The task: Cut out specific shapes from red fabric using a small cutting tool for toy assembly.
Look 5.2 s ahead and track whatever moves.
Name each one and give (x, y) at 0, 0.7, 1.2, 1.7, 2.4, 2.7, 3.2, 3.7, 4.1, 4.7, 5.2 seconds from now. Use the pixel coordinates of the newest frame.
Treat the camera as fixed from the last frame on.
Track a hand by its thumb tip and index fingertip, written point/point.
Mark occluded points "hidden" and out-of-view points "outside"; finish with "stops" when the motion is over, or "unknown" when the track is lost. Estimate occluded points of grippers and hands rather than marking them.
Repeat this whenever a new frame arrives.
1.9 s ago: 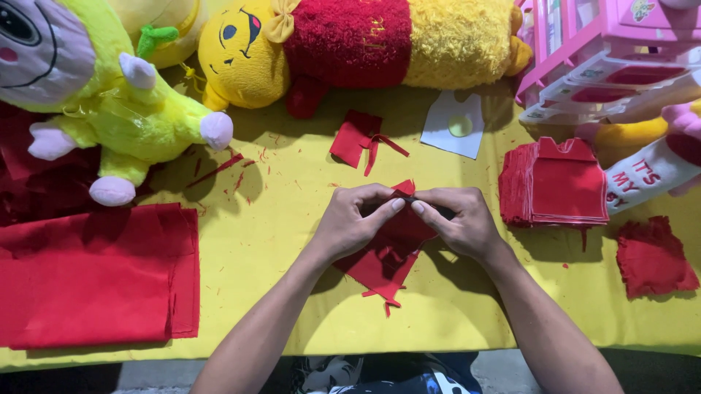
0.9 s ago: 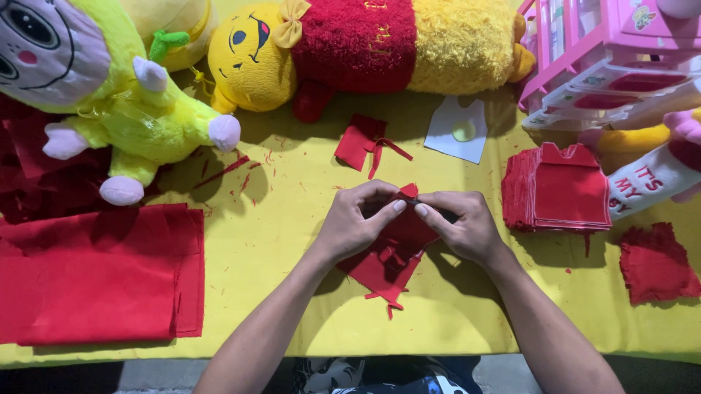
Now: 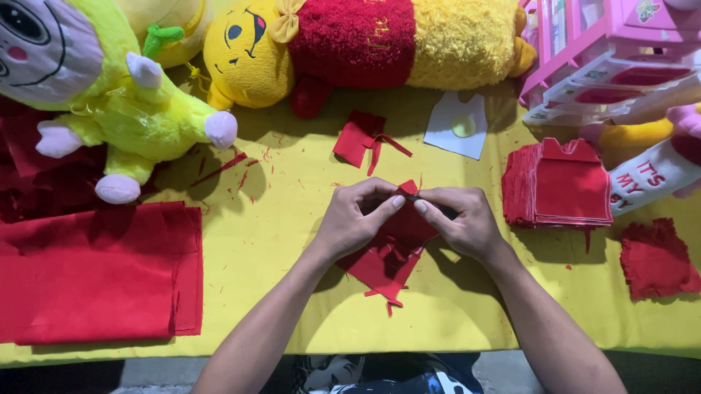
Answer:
red fabric piece with white traced outline: (395, 242) (395, 242) (395, 242) (394, 242) (393, 242) (393, 242) (395, 242) (394, 242) (392, 243) (408, 231) (407, 225)
black thread snips: (437, 206) (436, 206) (436, 206) (436, 206) (434, 206) (434, 206) (436, 204) (434, 214) (430, 220) (457, 202) (453, 199)
thin red fabric strip: hidden hidden hidden hidden hidden hidden hidden hidden (401, 179) (393, 174) (389, 166)
left hand: (400, 202)/(404, 198) (400, 202)/(406, 198) (400, 202)/(405, 198) (401, 203)/(406, 199) (400, 202)/(408, 200) (400, 202)/(408, 200) (401, 203)/(407, 201) (404, 201)/(412, 193) (394, 189)/(401, 192) (382, 183)/(382, 188) (377, 173)/(384, 173)
right hand: (422, 203)/(408, 198) (418, 203)/(408, 201) (418, 200)/(410, 204) (418, 202)/(409, 200) (418, 203)/(406, 199) (417, 202)/(404, 197) (420, 198)/(408, 192) (411, 218)/(408, 204) (412, 226)/(406, 221) (439, 207)/(441, 210) (436, 204)/(433, 207)

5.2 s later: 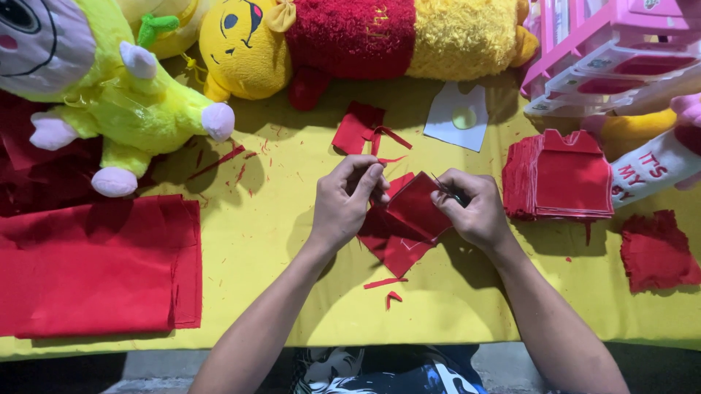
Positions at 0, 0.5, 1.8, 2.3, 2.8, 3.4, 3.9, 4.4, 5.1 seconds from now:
red fabric piece with white traced outline: (406, 219) (407, 214) (414, 197) (414, 198) (413, 199) (423, 218) (408, 226) (402, 217) (405, 214)
black thread snips: (452, 193) (458, 183) (469, 169) (469, 168) (468, 168) (459, 182) (460, 180) (462, 178) (465, 175)
thin red fabric strip: (388, 160) (379, 155) (362, 160) stops
left hand: (376, 167)/(383, 167) (367, 161)/(375, 162) (432, 318)/(458, 295) unknown
right hand: (436, 198)/(433, 201) (443, 186)/(440, 192) (454, 170)/(463, 190) (454, 170)/(451, 177) (454, 168)/(450, 173) (438, 196)/(432, 192) (452, 192)/(433, 189) (452, 191)/(432, 188) (436, 187)/(434, 180)

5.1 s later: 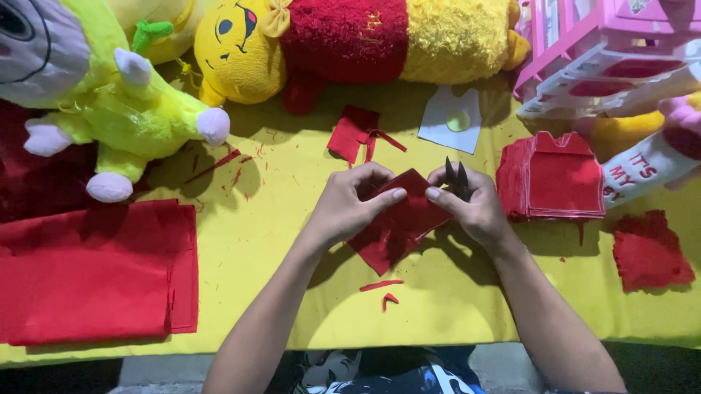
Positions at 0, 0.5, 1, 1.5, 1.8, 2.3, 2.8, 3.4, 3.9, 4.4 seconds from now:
red fabric piece with white traced outline: (399, 221) (387, 234) (386, 196) (404, 184) (417, 194) (406, 199) (405, 189) (410, 234) (394, 237) (393, 233)
black thread snips: (458, 182) (444, 193) (456, 186) (467, 183) (473, 175) (466, 181) (465, 181) (445, 217) (447, 211) (451, 194)
left hand: (400, 197)/(397, 185) (399, 220)/(402, 201) (374, 187)/(363, 146) (335, 151)/(367, 130) (421, 213)/(400, 162) (424, 211)/(420, 180) (413, 193)/(408, 161) (425, 239)/(431, 188) (403, 224)/(379, 220) (400, 211)/(410, 207)
right hand: (429, 194)/(428, 187) (414, 211)/(411, 201) (427, 209)/(424, 191) (423, 191)/(431, 189) (431, 180)/(438, 183) (432, 186)/(431, 184) (429, 190)/(427, 174) (429, 236)/(429, 239) (418, 231)/(414, 230) (431, 210)/(419, 202)

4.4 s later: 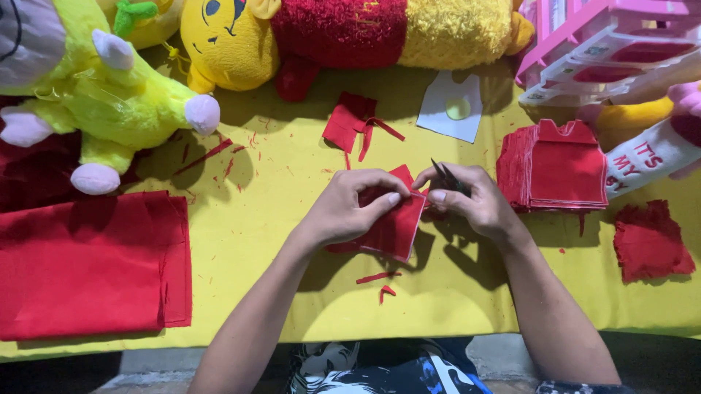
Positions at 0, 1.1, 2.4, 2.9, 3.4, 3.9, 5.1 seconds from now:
black thread snips: (450, 183) (444, 200) (444, 202) (440, 201) stops
left hand: (397, 200)/(408, 195) (408, 203)/(407, 176) (407, 201)/(406, 178) (409, 202)/(408, 181) (408, 203)/(407, 181) (407, 202)/(406, 180) (403, 202)/(403, 186)

